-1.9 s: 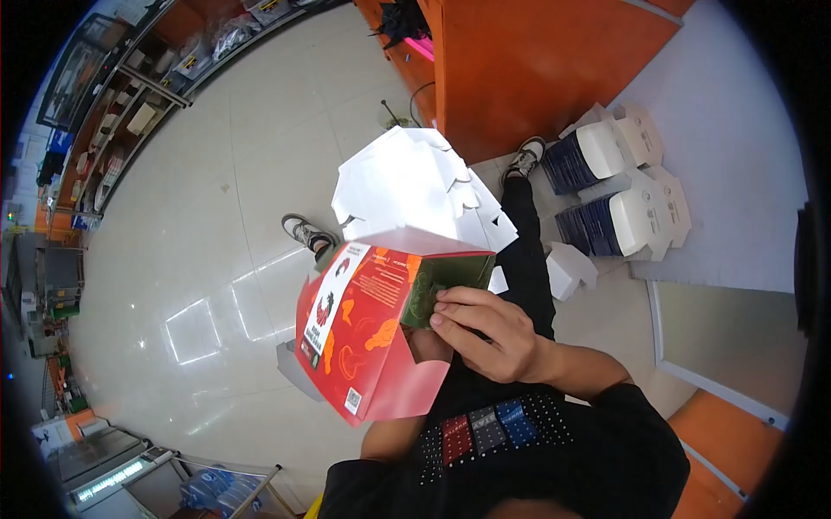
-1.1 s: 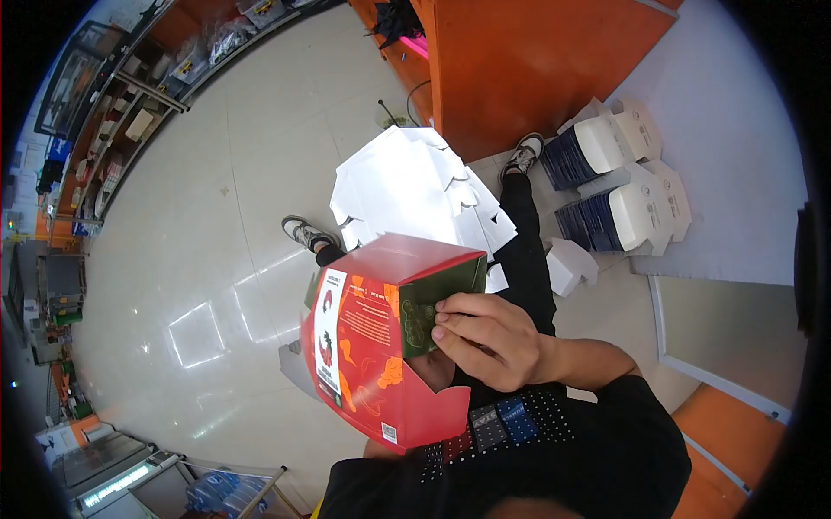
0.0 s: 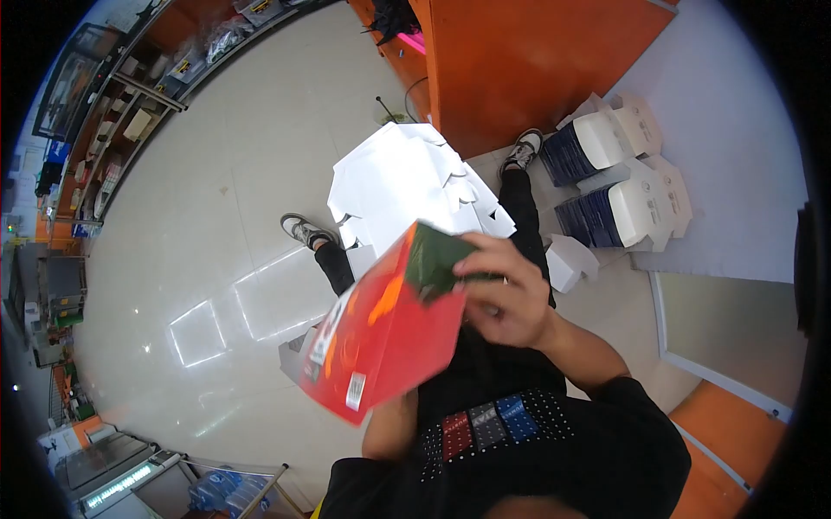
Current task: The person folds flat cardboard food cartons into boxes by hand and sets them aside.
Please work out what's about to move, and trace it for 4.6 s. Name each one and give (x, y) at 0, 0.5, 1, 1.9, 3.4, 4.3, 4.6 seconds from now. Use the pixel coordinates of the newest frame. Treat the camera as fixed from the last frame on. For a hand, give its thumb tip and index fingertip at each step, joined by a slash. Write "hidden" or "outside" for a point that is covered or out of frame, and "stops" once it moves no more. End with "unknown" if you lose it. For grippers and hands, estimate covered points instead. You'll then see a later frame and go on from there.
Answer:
red and green cardboard carton, white inside: (390, 318) (436, 224) (452, 249) (469, 260) (476, 256) (498, 240) (605, 212)
left hand: (440, 318)/(417, 267) (368, 292)/(286, 304) (415, 297)/(417, 285) (407, 308)/(415, 293) (426, 280)/(415, 249) (427, 255)/(425, 233) (419, 286)/(406, 263)
right hand: (461, 296)/(465, 283) (521, 231)/(517, 209) (434, 264)/(428, 234) (471, 262)/(447, 251) (480, 260)/(476, 245) (503, 292)/(490, 278) (574, 263)/(570, 249)

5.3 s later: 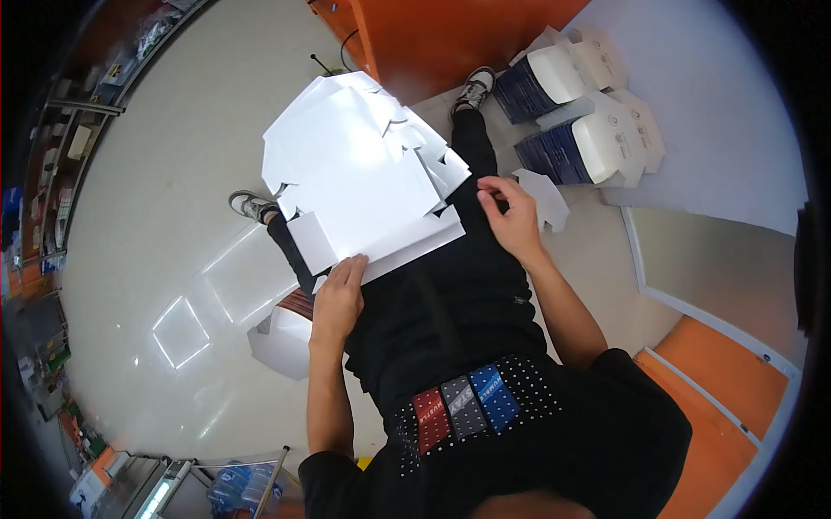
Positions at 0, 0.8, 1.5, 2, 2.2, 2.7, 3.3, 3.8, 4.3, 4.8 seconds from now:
red and green cardboard carton, white inside: (357, 182) (314, 190) (339, 135) (355, 155) (348, 149) (344, 146) (285, 183) (304, 249) (392, 249) (350, 228)
left hand: (352, 279)/(362, 259) (329, 275)/(335, 266) (299, 199)/(245, 188) (342, 205)/(338, 197) (395, 174)/(386, 174) (366, 168)/(368, 165) (287, 193)/(310, 170) (276, 231)/(303, 205) (282, 285)/(299, 249) (373, 256)/(360, 235)
right hand: (482, 194)/(484, 181) (404, 197)/(413, 179) (443, 173)/(439, 162) (431, 178)/(429, 162) (408, 193)/(406, 170) (433, 215)/(444, 169) (424, 261)/(396, 254) (425, 280)/(409, 283) (414, 303)/(404, 300) (408, 276)/(410, 253)

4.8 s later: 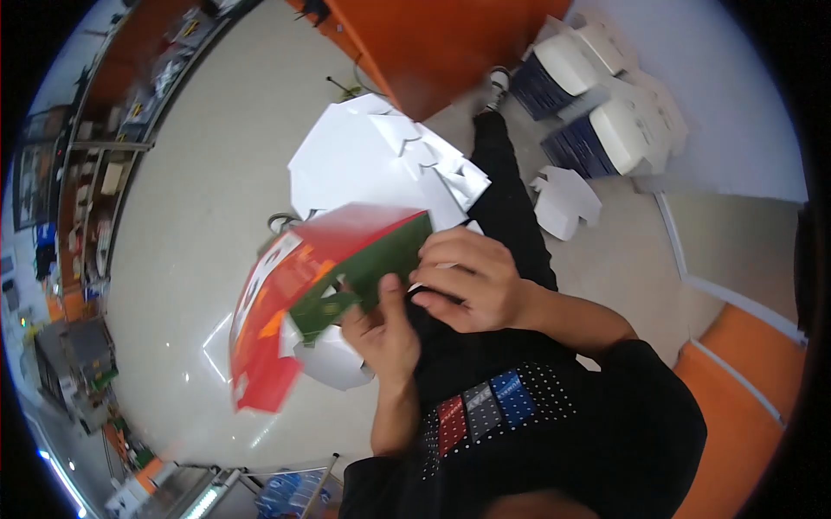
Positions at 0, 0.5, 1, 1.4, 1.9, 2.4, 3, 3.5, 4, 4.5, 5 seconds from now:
red and green cardboard carton, white inside: (331, 279) (365, 309) (367, 306) (360, 305) (341, 306) (369, 219) (422, 233) (417, 229) (412, 245) (429, 243) (428, 245)
left hand: (385, 282)/(374, 262) (410, 274)/(394, 252) (420, 274)/(418, 263) (404, 278)/(402, 258) (362, 292)/(371, 257) (356, 280)/(295, 289) (388, 297)/(377, 255) (381, 300)/(369, 291) (398, 292)/(393, 278) (424, 275)/(390, 240) (422, 269)/(397, 241)
right hand: (419, 297)/(414, 279) (396, 319)/(389, 306) (422, 283)/(412, 267) (420, 295)/(409, 284) (410, 308)/(408, 279) (470, 202)/(467, 182) (402, 249)/(394, 222) (405, 228)/(397, 210) (422, 250)/(406, 245) (437, 263)/(426, 249) (451, 254)/(436, 239)

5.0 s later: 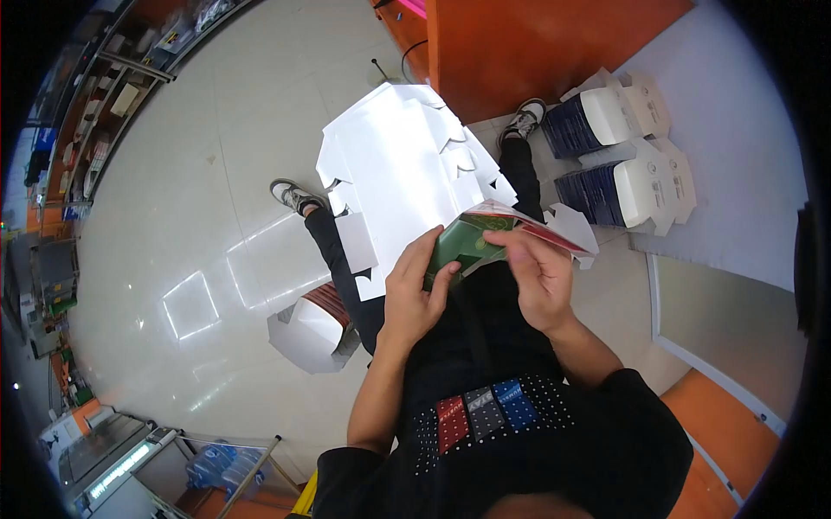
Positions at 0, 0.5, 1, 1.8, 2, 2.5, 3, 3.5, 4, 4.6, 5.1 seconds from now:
red and green cardboard carton, white inside: (491, 236) (503, 242) (500, 248) (595, 222) (578, 242) stops
red and green cardboard carton, white inside: (387, 175) (387, 175) (387, 175) (387, 175) (387, 175) (387, 175) (399, 192) (395, 191) (397, 191) (405, 183) (359, 208)
left hand: (455, 262)/(439, 228) (453, 261)/(439, 231) (452, 255)/(434, 227) (356, 251)/(333, 240) (364, 260)/(342, 250) (371, 261)/(347, 251) (372, 259)/(351, 246) (416, 257)/(379, 234) (425, 217)/(382, 202) (431, 201)/(432, 196) (348, 237)/(365, 215)
right hand: (501, 252)/(490, 235) (497, 266)/(482, 255) (476, 282)/(472, 259) (578, 259)/(580, 245) (564, 243)/(569, 232) (472, 234)/(484, 200) (463, 233)/(462, 202) (442, 241)/(450, 204) (443, 265)/(451, 225) (479, 272)/(499, 229) (446, 315)/(431, 299)

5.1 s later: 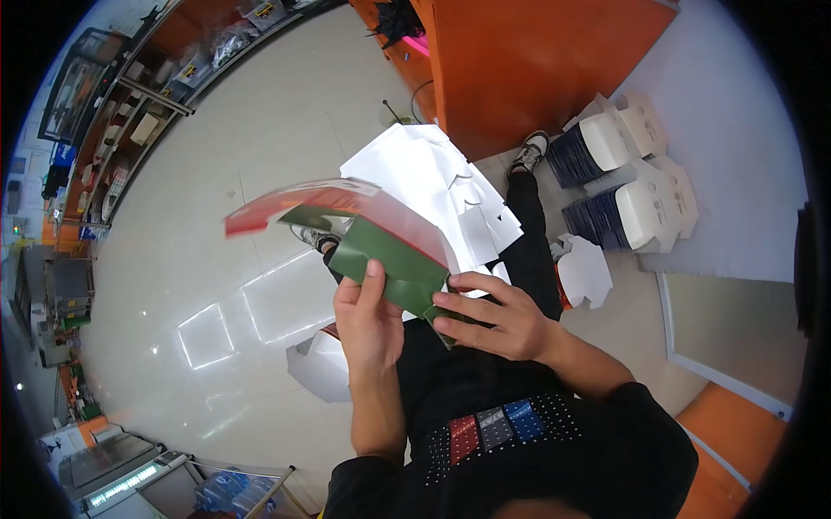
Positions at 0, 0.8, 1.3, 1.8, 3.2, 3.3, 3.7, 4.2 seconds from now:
red and green cardboard carton, white inside: (377, 240) (328, 289) (360, 278) (407, 322) (419, 263) (446, 240) (461, 216) (481, 239)
left hand: (367, 265)/(382, 246) (404, 304)/(416, 279) (468, 304)/(466, 288) (442, 295)/(430, 276) (444, 296)/(432, 275) (431, 287)/(395, 266) (396, 294)/(334, 285) (416, 304)/(422, 262)
right hand: (456, 335)/(441, 319) (454, 311)/(436, 295) (437, 310)/(410, 289) (445, 293)/(428, 276) (476, 247)/(474, 232) (506, 221)/(505, 204) (525, 248)/(515, 231) (454, 244)/(441, 230)

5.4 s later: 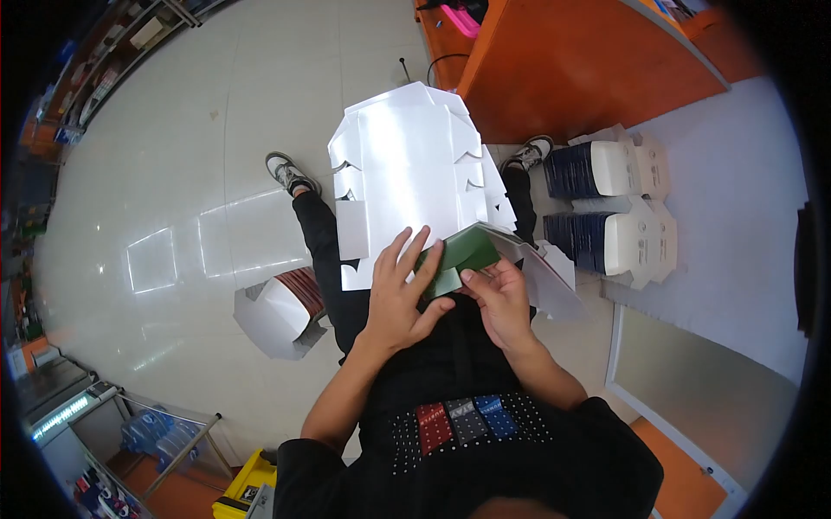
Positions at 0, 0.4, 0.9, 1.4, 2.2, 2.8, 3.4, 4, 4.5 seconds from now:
red and green cardboard carton, white inside: (487, 259) (508, 250) (512, 256) (522, 262) (566, 281) stops
red and green cardboard carton, white inside: (405, 175) (405, 175) (405, 175) (405, 175) (405, 175) (405, 175) (405, 175) (451, 185) (487, 175)
left hand: (448, 287)/(442, 242) (468, 274)/(461, 233) (460, 272)/(456, 235) (466, 269)/(456, 235) outside/(498, 494) outside/(444, 512) (372, 251)/(337, 234) (363, 249)/(345, 241) (396, 204)/(385, 191)
right hand: (465, 273)/(465, 252) (515, 257)/(535, 222) (511, 269)/(506, 261) (487, 287)/(495, 264) (565, 295)/(573, 288) (500, 252)/(507, 238) (466, 252)/(483, 219) (491, 233)/(493, 218) (540, 257)/(545, 242)

